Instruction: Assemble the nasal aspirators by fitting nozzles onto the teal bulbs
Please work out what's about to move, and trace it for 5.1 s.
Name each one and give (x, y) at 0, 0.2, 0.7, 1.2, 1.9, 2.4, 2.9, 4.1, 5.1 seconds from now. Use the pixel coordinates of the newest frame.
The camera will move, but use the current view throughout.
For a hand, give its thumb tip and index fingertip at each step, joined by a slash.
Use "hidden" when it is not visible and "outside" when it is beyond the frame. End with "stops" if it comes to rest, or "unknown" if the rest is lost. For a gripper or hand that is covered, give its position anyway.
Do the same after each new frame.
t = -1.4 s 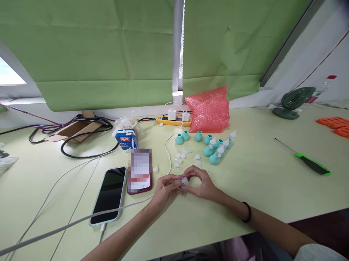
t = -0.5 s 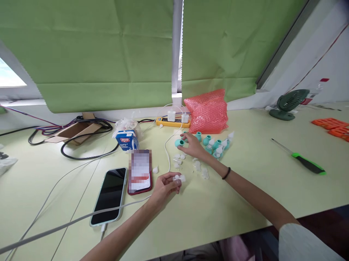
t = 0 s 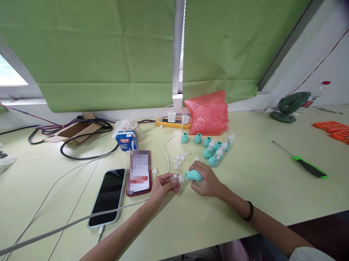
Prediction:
teal bulb: (194, 175) (193, 180) (193, 184) (192, 185) (188, 186) (172, 193) (171, 188) (171, 189) (171, 191)
clear plastic nozzle body: (178, 178) (179, 180) (180, 184) (180, 185) (178, 184) (172, 180) (176, 180) (178, 183) (177, 183)
white cone nozzle tip: hidden hidden hidden hidden hidden (177, 167) (177, 167) (183, 177) (182, 179)
left hand: (179, 180)/(180, 179) (181, 181)/(181, 181) (184, 187)/(184, 187) (185, 189)/(186, 188) (181, 187)/(182, 185) (174, 179)/(178, 175) (178, 182)/(179, 179) (181, 184)/(182, 181) (179, 186)/(181, 178)
right hand: (196, 181)/(190, 174) (194, 186)/(188, 179) (190, 187)/(189, 184) (186, 195)/(185, 187) (185, 194)/(180, 181) (186, 173)/(183, 165) (180, 170)/(180, 170) (184, 183)/(180, 177) (182, 180)/(182, 184)

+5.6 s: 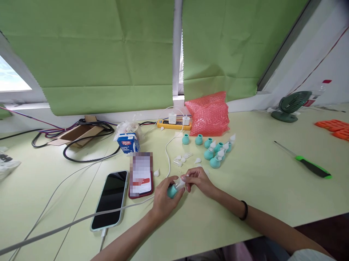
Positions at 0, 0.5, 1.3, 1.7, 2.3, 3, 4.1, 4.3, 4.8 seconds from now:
teal bulb: (172, 191) (172, 191) (176, 180) (179, 149) stops
clear plastic nozzle body: (179, 184) (179, 184) (181, 171) (180, 142) stops
white cone nozzle tip: (183, 179) (183, 179) (183, 167) (181, 137) stops
clear plastic nozzle body: hidden hidden hidden hidden hidden (178, 173) (177, 179) stops
left hand: (181, 188)/(178, 179) (180, 187)/(176, 185) (177, 189)/(173, 176) (178, 191)/(182, 185) (180, 194)/(187, 193) (176, 184)/(178, 176) (179, 182)/(179, 178) stops
right hand: (184, 177)/(187, 183) (183, 177)/(187, 183) (181, 165)/(184, 166) (177, 138)/(178, 141) (176, 155)/(174, 151) (181, 173)/(179, 171) (185, 172)/(183, 173) (186, 170)/(184, 172) (184, 179)/(182, 180)

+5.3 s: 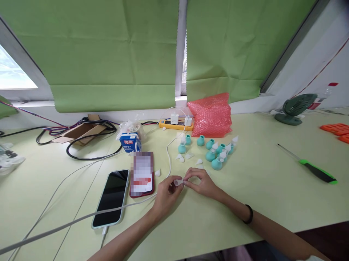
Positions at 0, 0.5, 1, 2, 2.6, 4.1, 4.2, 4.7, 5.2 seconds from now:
left hand: (182, 185)/(183, 181) (181, 185)/(185, 181) (182, 184)/(185, 180) (183, 183)/(184, 182) (182, 181)/(183, 182) (181, 183)/(181, 174) (182, 186)/(180, 175) (183, 185)/(183, 178) (185, 186)/(179, 187)
right hand: (185, 182)/(184, 183) (183, 184)/(180, 179) (184, 186)/(181, 179) (185, 188)/(181, 180) (184, 188)/(181, 181) (183, 187)/(185, 187) (183, 188)/(185, 189) (184, 185)/(184, 182) (199, 162)/(197, 158)

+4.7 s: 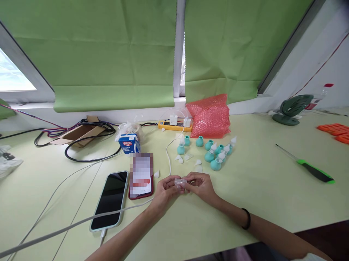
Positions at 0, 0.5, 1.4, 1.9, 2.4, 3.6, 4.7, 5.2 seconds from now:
teal bulb: (200, 142) (200, 142) (203, 133) (194, 173) (190, 185) (191, 188) (192, 189) (188, 185)
left hand: (182, 186)/(182, 179) (184, 187)/(178, 188) (184, 186)/(179, 182) (178, 179)/(177, 179) (180, 181)/(178, 182) (184, 191)/(183, 189) (185, 193)/(185, 190) (181, 185)/(180, 184)
right hand: (183, 186)/(183, 183) (198, 163)/(196, 159) (203, 132)/(207, 132) (188, 177)/(189, 172) (187, 185)/(185, 183) (188, 198)/(186, 193) (189, 202)/(187, 197) (183, 189)/(183, 181)

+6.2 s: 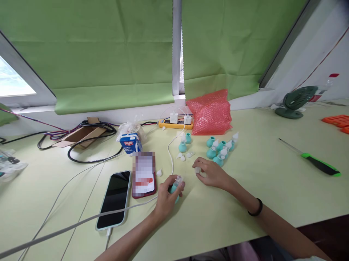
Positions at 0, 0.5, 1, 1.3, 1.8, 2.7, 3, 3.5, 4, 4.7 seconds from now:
teal bulb: (174, 191) (176, 190) (174, 189) (174, 188) (176, 192) (176, 191) (183, 179) (202, 145) stops
clear plastic nozzle body: (179, 181) (182, 184) (180, 182) (181, 180) (184, 187) (183, 185) (190, 169) (203, 139) stops
white cone nozzle tip: (183, 158) (183, 158) (182, 159) (187, 168) (188, 182) (187, 182) (193, 163) (204, 134) stops
clear plastic nozzle body: (198, 170) (179, 170) stops
left hand: (183, 183)/(183, 183) (184, 183)/(182, 193) (184, 185)/(182, 183) (183, 184)/(184, 180) (188, 189)/(189, 183) (186, 186)/(189, 184) (184, 187)/(181, 172) (179, 186)/(186, 183) (177, 185)/(183, 181) (174, 183)/(179, 176)
right hand: (199, 172)/(193, 169) (193, 171)/(188, 164) (183, 161)/(180, 160) (188, 171)/(188, 168) (188, 183)/(192, 179) (184, 179)/(191, 181) (191, 159)/(195, 163) (200, 133)/(207, 138) (194, 154)/(191, 154) (186, 171)/(185, 171)

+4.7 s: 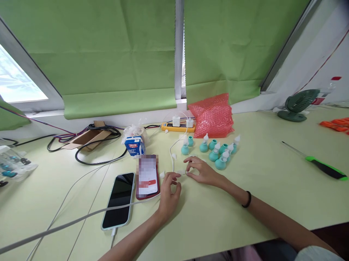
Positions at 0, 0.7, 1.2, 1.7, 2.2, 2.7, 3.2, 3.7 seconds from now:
clear plastic nozzle body: (182, 173) (183, 181) stops
left hand: (177, 184)/(182, 177) (179, 187)/(184, 176) (183, 183)/(186, 179) stops
right hand: (188, 173)/(188, 173) (187, 182)/(186, 182) (186, 178)/(185, 178) (188, 179)/(186, 179) (188, 182)/(187, 179) (187, 182)/(185, 179) (187, 177)/(184, 179) (186, 179)/(183, 178)

